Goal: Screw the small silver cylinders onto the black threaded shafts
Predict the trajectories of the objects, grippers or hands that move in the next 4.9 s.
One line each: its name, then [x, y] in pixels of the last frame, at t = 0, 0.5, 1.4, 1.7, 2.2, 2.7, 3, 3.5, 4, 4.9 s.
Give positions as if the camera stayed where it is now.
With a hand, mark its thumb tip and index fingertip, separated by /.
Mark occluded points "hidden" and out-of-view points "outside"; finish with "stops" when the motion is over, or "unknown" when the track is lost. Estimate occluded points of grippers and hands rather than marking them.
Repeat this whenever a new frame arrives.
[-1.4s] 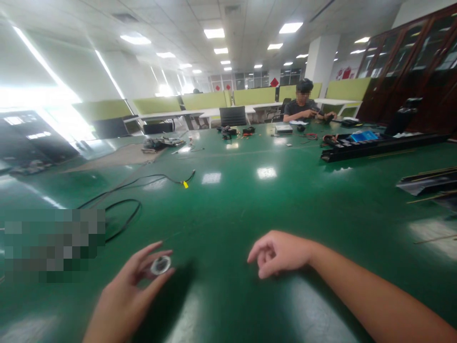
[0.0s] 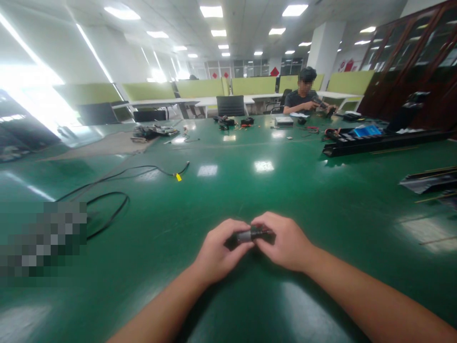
right hand: [259, 239]/[252, 229] [260, 239]/[254, 234] [260, 237]/[255, 236] [260, 237]/[256, 237] [260, 238]/[257, 237] [260, 238]/[257, 238] [260, 239]/[257, 237] stops

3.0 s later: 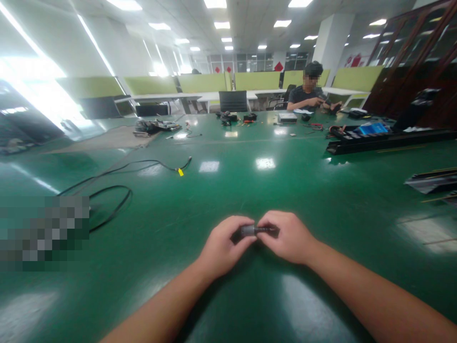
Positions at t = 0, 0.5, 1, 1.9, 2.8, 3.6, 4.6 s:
silver cylinder with black threaded shaft: [252, 230] [251, 229] [251, 229] [249, 227] [248, 226] [247, 225] [245, 223]
left hand: [253, 237]/[253, 226] [252, 237]/[252, 225] [252, 236]/[252, 224] [251, 235]/[251, 223] [250, 233]/[250, 221] [248, 231]/[248, 219] [247, 230]/[247, 218]

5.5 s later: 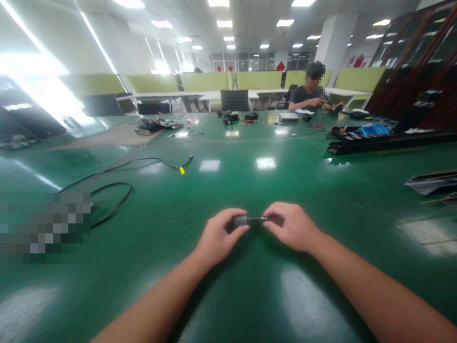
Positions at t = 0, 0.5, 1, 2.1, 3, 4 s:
silver cylinder with black threaded shaft: [245, 220] [245, 219] [244, 219] [224, 202] hidden outside
left hand: [246, 227]/[246, 215] [246, 227]/[246, 215] [246, 227]/[245, 214] [231, 207]/[228, 198] unknown
right hand: [267, 224]/[264, 222] [267, 224]/[265, 221] [267, 224]/[265, 221] [264, 224]/[263, 221] [259, 228]/[258, 225] [258, 267]/[251, 254]

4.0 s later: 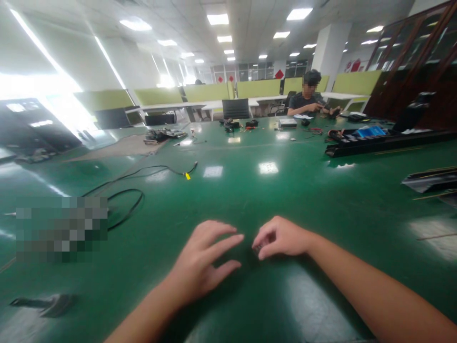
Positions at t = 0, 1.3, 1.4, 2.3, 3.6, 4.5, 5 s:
silver cylinder with black threaded shaft: [50, 305] [50, 305] [50, 305] hidden [252, 235] stops
right hand: [258, 261]/[253, 250] [241, 253]/[244, 251] [243, 261]/[244, 255] [254, 225]/[254, 222] [262, 242]/[255, 236] stops

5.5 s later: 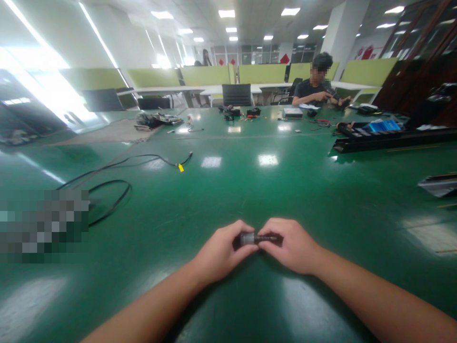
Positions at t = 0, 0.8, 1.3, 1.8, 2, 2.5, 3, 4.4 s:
silver cylinder with black threaded shaft: [252, 238] [250, 237] [249, 235] [249, 235] [248, 234] [248, 233] [246, 231] [244, 229]
left hand: [255, 247]/[254, 237] [254, 247]/[253, 235] [252, 244]/[251, 233] [251, 243]/[250, 232] [251, 243]/[250, 231] [250, 242]/[249, 231] [249, 240]/[248, 229] [247, 237]/[246, 227]
right hand: [262, 245]/[259, 242] [262, 244]/[260, 241] [263, 242]/[262, 239] [264, 240]/[263, 238] [264, 239]/[263, 238] [265, 239]/[264, 237] [267, 236]/[265, 236] [268, 233]/[267, 233]

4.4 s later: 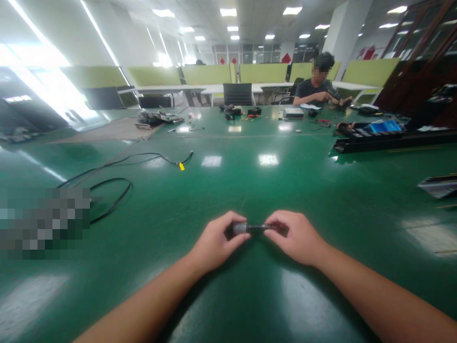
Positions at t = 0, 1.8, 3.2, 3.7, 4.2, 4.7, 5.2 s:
silver cylinder with black threaded shaft: [244, 228] hidden [8, 326] [101, 269] [145, 242] [248, 228] [253, 239]
right hand: [268, 232]/[267, 232] [260, 233]/[261, 234] [267, 290]/[249, 264] [266, 289]/[249, 265] [263, 274]/[253, 255] [268, 240]/[262, 219] [265, 246]/[259, 234]

